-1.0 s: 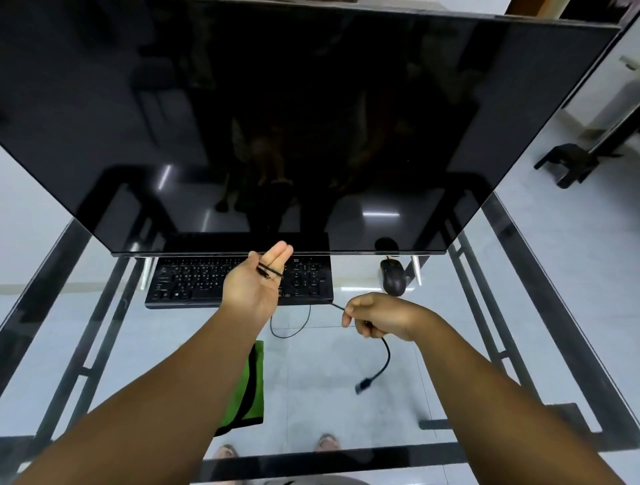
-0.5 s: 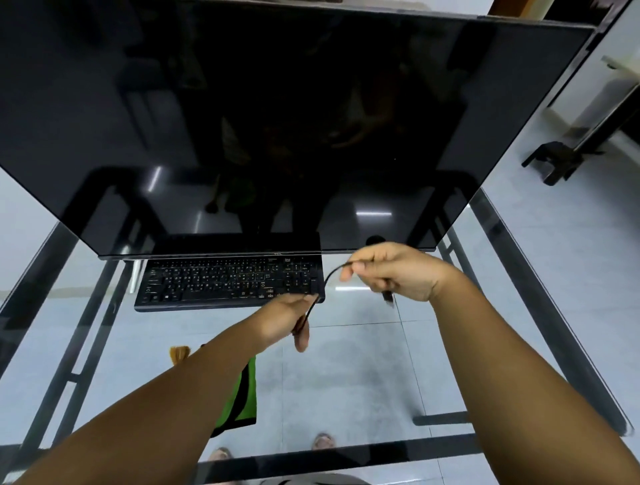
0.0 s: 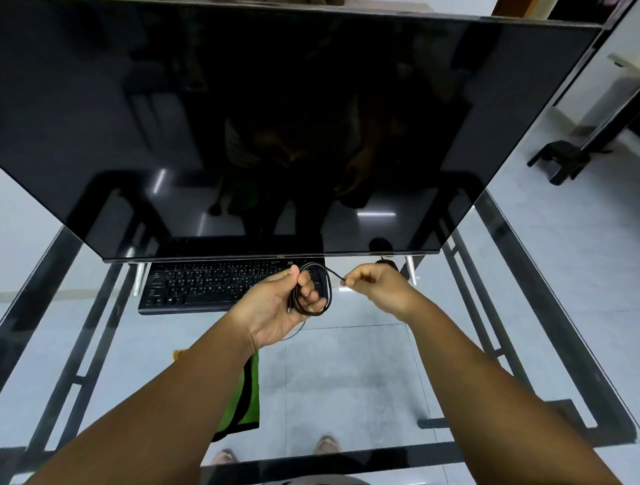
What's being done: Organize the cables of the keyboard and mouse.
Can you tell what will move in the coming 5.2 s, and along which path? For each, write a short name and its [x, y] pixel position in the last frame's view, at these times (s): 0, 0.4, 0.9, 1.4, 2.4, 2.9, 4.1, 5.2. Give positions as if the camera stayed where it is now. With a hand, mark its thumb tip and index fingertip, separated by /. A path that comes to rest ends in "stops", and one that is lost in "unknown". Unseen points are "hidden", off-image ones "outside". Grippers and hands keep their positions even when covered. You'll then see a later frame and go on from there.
black USB cable: [314, 288] [319, 281] [318, 273] [317, 268] [318, 279] [321, 283] [336, 276] [359, 279]
left hand: [301, 266]/[306, 284] [302, 267]/[309, 278] [300, 254]/[305, 265] [297, 255]/[309, 265] [301, 267]/[310, 274] [305, 270]/[312, 280] [328, 278]/[321, 265] [348, 276]/[342, 273]
right hand: [349, 281]/[345, 286] [354, 263]/[350, 261] [345, 260]/[346, 255] [340, 269]/[341, 266] [335, 279]/[335, 275] [337, 276]/[323, 269] [346, 276]/[350, 268] [403, 306]/[421, 288]

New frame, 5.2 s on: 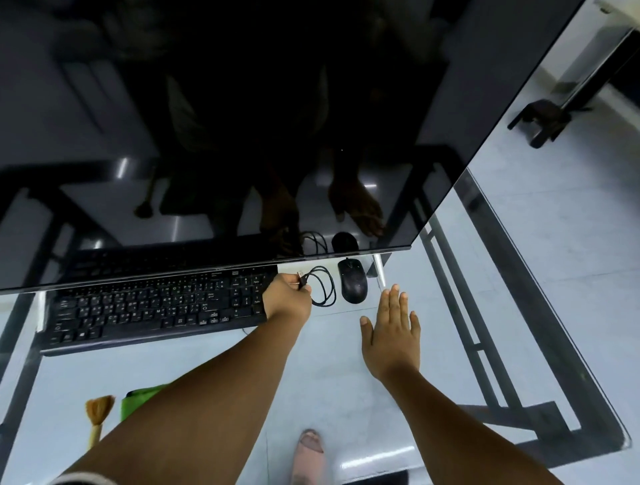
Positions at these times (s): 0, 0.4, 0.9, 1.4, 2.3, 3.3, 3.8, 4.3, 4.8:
green cloth with black trim: [138, 400] [138, 400] [138, 400] [138, 400] [150, 435] hidden outside outside outside
small wooden brush: [97, 422] [97, 422] [97, 422] [87, 426] [69, 433] hidden outside outside outside
left hand: [305, 285]/[298, 280] [302, 284]/[291, 273] [293, 283]/[284, 275] [127, 354]/[124, 361] [72, 438]/[64, 450] unknown
right hand: [369, 316]/[391, 291] [368, 316]/[390, 291] [369, 314]/[391, 290] [239, 363]/[243, 351] [148, 408]/[166, 401] unknown

